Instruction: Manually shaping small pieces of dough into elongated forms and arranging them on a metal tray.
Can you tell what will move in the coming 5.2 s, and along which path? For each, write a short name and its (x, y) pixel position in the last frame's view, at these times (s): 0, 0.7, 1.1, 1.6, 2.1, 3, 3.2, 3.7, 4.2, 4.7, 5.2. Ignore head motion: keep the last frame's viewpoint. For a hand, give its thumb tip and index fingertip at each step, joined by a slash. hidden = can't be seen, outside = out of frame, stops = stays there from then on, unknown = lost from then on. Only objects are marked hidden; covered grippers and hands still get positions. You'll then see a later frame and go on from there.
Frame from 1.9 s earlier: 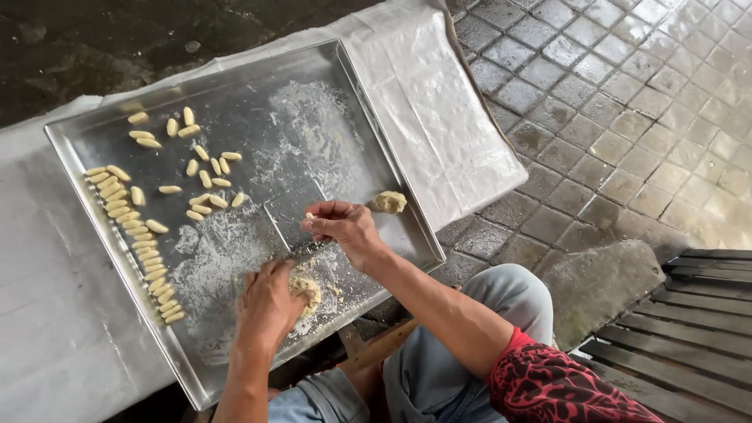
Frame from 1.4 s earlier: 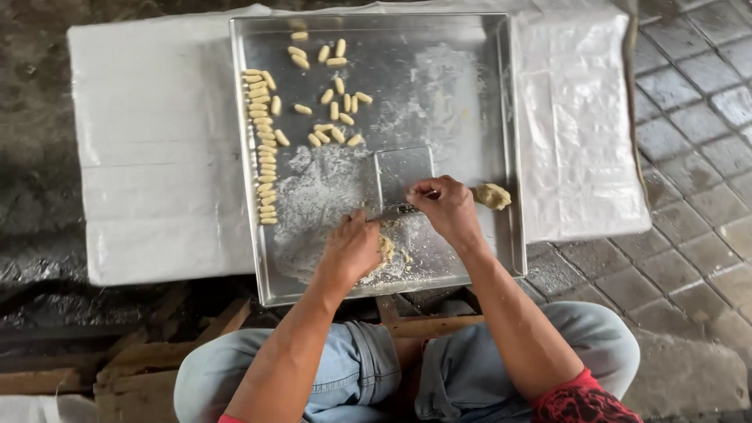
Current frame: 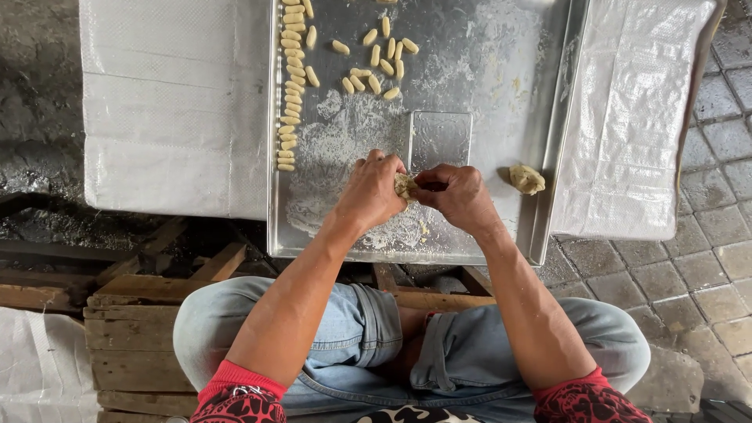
small dough piece: (412, 188) (421, 169) (430, 150) (428, 158) (426, 155) (416, 167) (422, 162) (425, 159) (417, 165) (426, 167) (427, 166)
crumbly yellow dough mound: (402, 186) (398, 195) (399, 195) (400, 202) stops
left hand: (401, 202)/(401, 177) (398, 212)/(389, 197) (403, 189)/(393, 170) (410, 169)/(410, 157) (423, 157)/(421, 149) (415, 166)/(414, 160) (418, 162)/(416, 152) (424, 155)/(429, 160) (411, 172)/(410, 165) (423, 170)/(420, 165) (427, 174)/(437, 184)
right hand: (407, 197)/(411, 181) (418, 172)/(423, 163) (450, 157)/(448, 144) (427, 163)/(430, 153) (432, 163)/(436, 155) (418, 172)/(421, 163) (421, 168)/(423, 156) (424, 165)/(431, 157) (410, 177)/(418, 161) (426, 170)/(429, 162) (428, 178)/(428, 161)

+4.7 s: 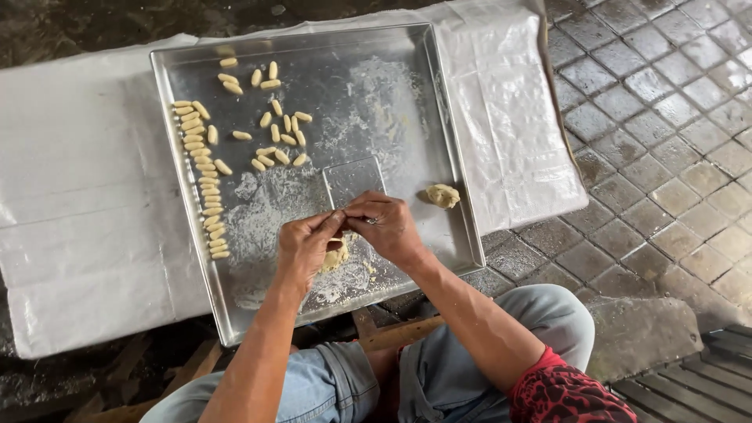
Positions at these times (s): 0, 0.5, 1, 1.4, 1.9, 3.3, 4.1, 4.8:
left hand: (342, 219)/(341, 216) (339, 224)/(354, 229) (343, 214)/(355, 222) (314, 205)/(335, 215) (353, 222)/(351, 205) (341, 217)/(351, 210) (344, 215)/(344, 203) (343, 212)/(349, 199)
right hand: (342, 220)/(340, 213) (342, 228)/(338, 213) (333, 226)/(330, 205) (356, 202)/(348, 198) (351, 210)/(341, 221) (346, 210)/(344, 219) (354, 202)/(346, 217) (348, 207)/(346, 216)

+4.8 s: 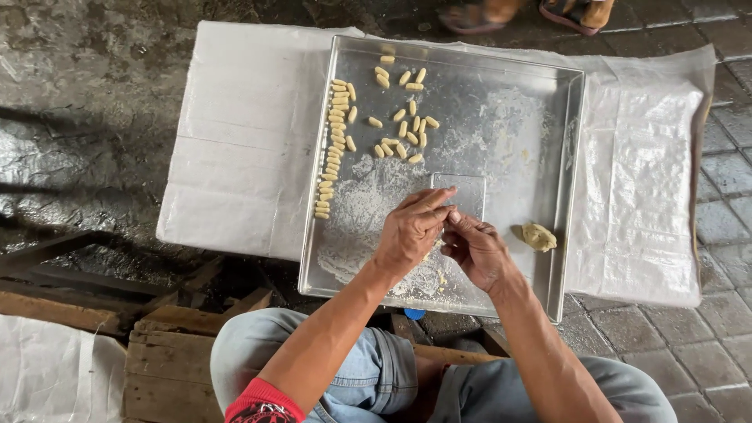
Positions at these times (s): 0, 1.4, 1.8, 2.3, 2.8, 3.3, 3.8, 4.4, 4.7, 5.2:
left hand: (446, 218)/(457, 208) (435, 216)/(447, 185) (453, 221)/(457, 198) (451, 216)/(452, 207) (454, 218)/(455, 198) (449, 217)/(451, 211) (450, 224)/(463, 206) (449, 218)/(460, 206) (452, 215)/(464, 204) (465, 221)/(479, 210)
right hand: (452, 215)/(446, 223) (459, 209)/(453, 201) (463, 203)/(450, 210) (460, 209)/(450, 201) (462, 209)/(455, 206) (451, 214)/(438, 218) (452, 213)/(438, 220) (455, 213)/(439, 220) (461, 209)/(443, 217) (460, 215)/(449, 224)

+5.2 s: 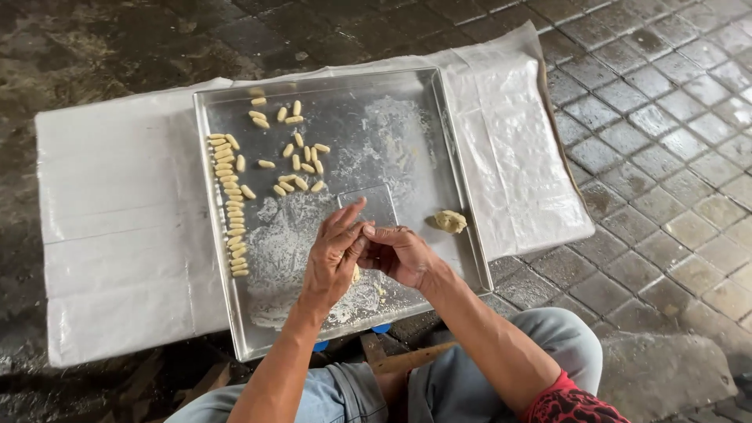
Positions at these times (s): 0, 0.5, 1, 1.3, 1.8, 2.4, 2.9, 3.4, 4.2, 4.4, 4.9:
small dough piece: hidden hidden hidden hidden hidden (356, 232) (376, 218) (368, 229) (376, 218) stops
left hand: (367, 234)/(377, 219) (355, 236)/(360, 226) (365, 243)/(365, 226) (362, 238)/(361, 225) (364, 237)/(360, 225) (367, 238)/(353, 225) (354, 239)/(345, 202) (368, 239)/(363, 218) (360, 239)/(354, 209) (347, 235)/(343, 207) (344, 235)/(347, 213)
right hand: (366, 228)/(360, 240) (352, 237)/(348, 231) (357, 233)/(346, 242) (358, 231)/(351, 243) (356, 231)/(350, 229) (356, 227)/(352, 227) (367, 218)/(361, 213) (355, 230)/(360, 234) (369, 222)/(367, 215) stops

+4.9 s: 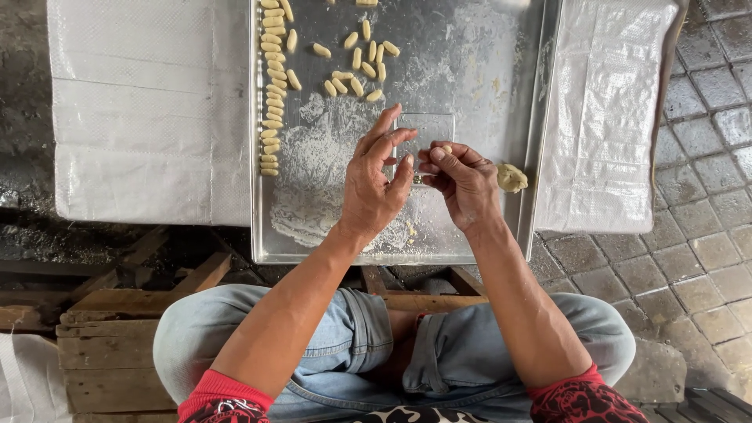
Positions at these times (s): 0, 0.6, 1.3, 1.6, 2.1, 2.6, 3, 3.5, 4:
small dough piece: (445, 150) (434, 152) (436, 147) (435, 149) (430, 151) (416, 157) (371, 165) (295, 66) (295, 66)
left hand: (408, 161)/(418, 135) (409, 162)/(422, 145) (407, 162)/(421, 147) (406, 161)/(420, 146) (408, 166)/(420, 148) (415, 161)/(413, 151) (373, 170)/(375, 168) (333, 140)/(329, 125) (377, 208)/(376, 187)
right hand: (437, 152)/(436, 145) (425, 158)/(428, 149) (430, 152)/(433, 143) (431, 149)/(433, 140) (428, 151)/(430, 141) (423, 154)/(423, 146) (419, 152)/(419, 148) (416, 155)/(417, 153) (390, 206)/(391, 193)

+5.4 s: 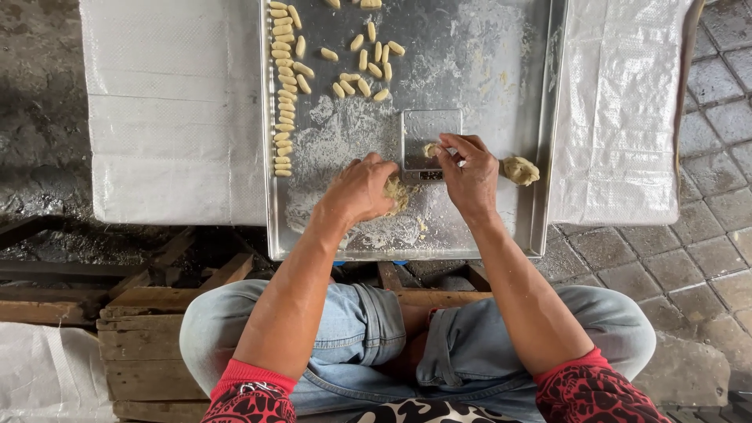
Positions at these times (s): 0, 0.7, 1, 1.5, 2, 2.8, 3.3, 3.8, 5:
small dough piece: (431, 149) (418, 155) (420, 157) (424, 154) (432, 151) (419, 158) stops
left hand: (394, 202)/(394, 174) (411, 162)/(419, 150) (413, 163)/(418, 155) (417, 160)/(422, 154) (435, 163)/(427, 140) (413, 159)/(413, 158) (410, 150)/(406, 148) (414, 151)/(413, 157) (419, 158)/(414, 153)
right hand: (438, 149)/(441, 137) (421, 157)/(420, 153) (422, 159)/(424, 160) (432, 149)/(428, 156) (437, 146)/(438, 146) (418, 160)/(421, 155) (413, 165)/(419, 151) (407, 169)/(416, 149) (410, 162)/(417, 152)

